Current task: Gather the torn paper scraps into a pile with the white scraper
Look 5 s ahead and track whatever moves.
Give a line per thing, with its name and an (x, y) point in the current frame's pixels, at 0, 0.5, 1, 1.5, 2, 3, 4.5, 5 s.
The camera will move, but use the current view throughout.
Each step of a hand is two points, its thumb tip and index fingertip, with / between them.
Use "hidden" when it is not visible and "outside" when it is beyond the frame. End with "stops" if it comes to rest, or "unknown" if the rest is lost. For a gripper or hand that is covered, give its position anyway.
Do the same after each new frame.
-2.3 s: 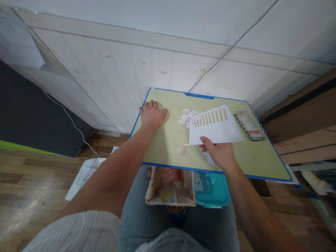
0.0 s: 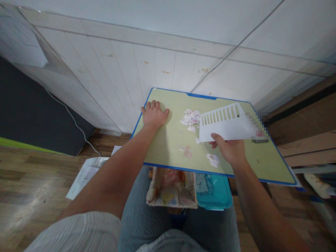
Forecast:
white slotted plastic scraper: (225, 125) (229, 127) (229, 129) (228, 128) (220, 123) (223, 128) (235, 134) (222, 123)
left hand: (167, 109)/(161, 103) (166, 110)/(165, 107) (193, 146)/(196, 143) (187, 140)/(192, 137) (188, 141)/(192, 139) (187, 140)/(190, 138) (169, 124)/(171, 120) (162, 118)/(160, 113)
right hand: (212, 133)/(214, 139) (214, 136)/(217, 142) (215, 137)/(217, 146) (211, 135)/(212, 142) (206, 130)/(208, 136) (208, 135)/(211, 143) (220, 141)/(221, 147) (209, 131)/(209, 135)

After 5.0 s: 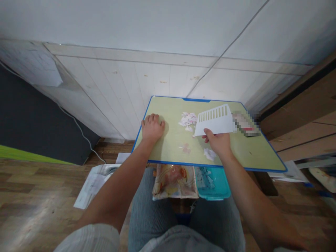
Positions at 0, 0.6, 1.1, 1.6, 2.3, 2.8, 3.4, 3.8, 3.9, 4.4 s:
white slotted plastic scraper: (215, 121) (227, 130) (231, 133) (232, 132) (242, 141) (247, 151) (244, 149) (237, 146) (233, 146) (240, 147)
right hand: (204, 129)/(205, 133) (215, 135)/(216, 140) (219, 137)/(219, 141) (219, 137)/(219, 142) (227, 148)/(230, 157) (231, 158)/(233, 168) (227, 155)/(229, 166) (222, 153)/(225, 165) (220, 153)/(223, 165) (224, 154)/(226, 161)

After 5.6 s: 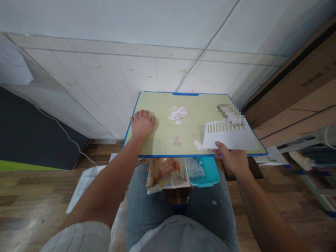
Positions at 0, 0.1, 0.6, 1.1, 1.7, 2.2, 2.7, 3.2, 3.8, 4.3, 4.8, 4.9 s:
white slotted plastic scraper: (230, 136) (232, 135) (232, 137) (234, 136) (231, 136) (229, 139) (227, 138) (226, 136) (224, 138) (217, 136) (220, 138) (215, 138)
right hand: (215, 142)/(219, 152) (216, 141)/(220, 151) (216, 144)/(218, 153) (218, 142)/(220, 153) (215, 142)/(218, 154) (215, 145)/(217, 155) (212, 144)/(216, 156) (211, 142)/(214, 152) (208, 144)/(213, 153) (204, 143)/(208, 154) (208, 146)/(210, 153) (204, 146)/(207, 153)

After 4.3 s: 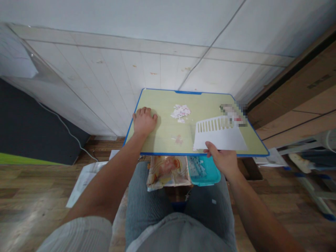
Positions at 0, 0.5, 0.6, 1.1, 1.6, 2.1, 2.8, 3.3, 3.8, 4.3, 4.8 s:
white slotted plastic scraper: (219, 135) (222, 138) (217, 137) (219, 129) (203, 128) (226, 120) (213, 123) (200, 123) (182, 132) (186, 145) (190, 137)
left hand: (154, 115)/(151, 111) (154, 115)/(151, 111) (154, 115)/(152, 112) (156, 115)/(153, 112) (156, 115)/(154, 111) (156, 115)/(154, 111) (156, 115)/(154, 112) (156, 115)/(155, 112) (147, 113)/(148, 108) stops
right hand: (205, 142)/(209, 153) (209, 145)/(212, 152) (206, 145)/(208, 152) (206, 139)/(211, 142) (193, 138)/(198, 145) (214, 128)/(218, 127) (202, 132)/(205, 137) (195, 132)/(198, 131) (183, 137)/(182, 141) (185, 149)/(181, 152) (188, 145)/(185, 148)

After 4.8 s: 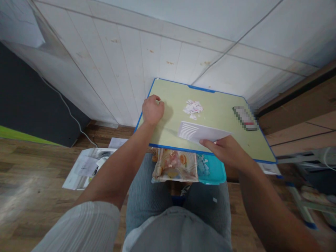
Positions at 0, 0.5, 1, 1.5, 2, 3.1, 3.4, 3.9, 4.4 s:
white slotted plastic scraper: (203, 134) (189, 140) (245, 128) (257, 137) (267, 149) (246, 142) (243, 147) (241, 148) (245, 153)
left hand: (159, 103)/(161, 101) (159, 103)/(161, 102) (159, 103)/(161, 102) (224, 203)/(223, 205) (211, 200)/(211, 203) (205, 150)/(203, 151) (172, 116)/(172, 112) (170, 109)/(166, 105) (170, 109)/(167, 105)
right hand: (200, 142)/(196, 144) (194, 145)/(189, 147) (234, 135)/(236, 132) (244, 142)/(244, 139) (255, 153)/(253, 148) (237, 146)/(236, 146) (239, 152)/(234, 149) (235, 148)/(228, 146) (239, 153)/(232, 151)

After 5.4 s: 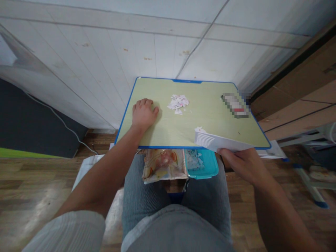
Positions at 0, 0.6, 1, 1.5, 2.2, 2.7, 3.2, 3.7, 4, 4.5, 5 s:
white slotted plastic scraper: (222, 143) (237, 144) (219, 143) (235, 127) (209, 121) (184, 118) (169, 121) (163, 125) (177, 116) (202, 114) (195, 139)
left hand: (156, 108)/(153, 104) (156, 108)/(154, 104) (157, 108)/(154, 105) (157, 108)/(155, 105) (157, 108)/(155, 105) (148, 106)/(151, 100) (144, 96)/(143, 97) (138, 93)/(136, 96) (140, 92)/(138, 97) (179, 119)/(175, 116) (178, 134)/(176, 135)
right hand: (218, 149)/(213, 151) (227, 150)/(228, 154) (209, 151)/(210, 148) (220, 136)/(224, 136) (200, 130)/(207, 138) (178, 129)/(187, 133) (168, 131)/(179, 133) (166, 137)/(169, 137) (172, 130)/(183, 133) (201, 133)/(203, 138) (198, 153)/(201, 160)

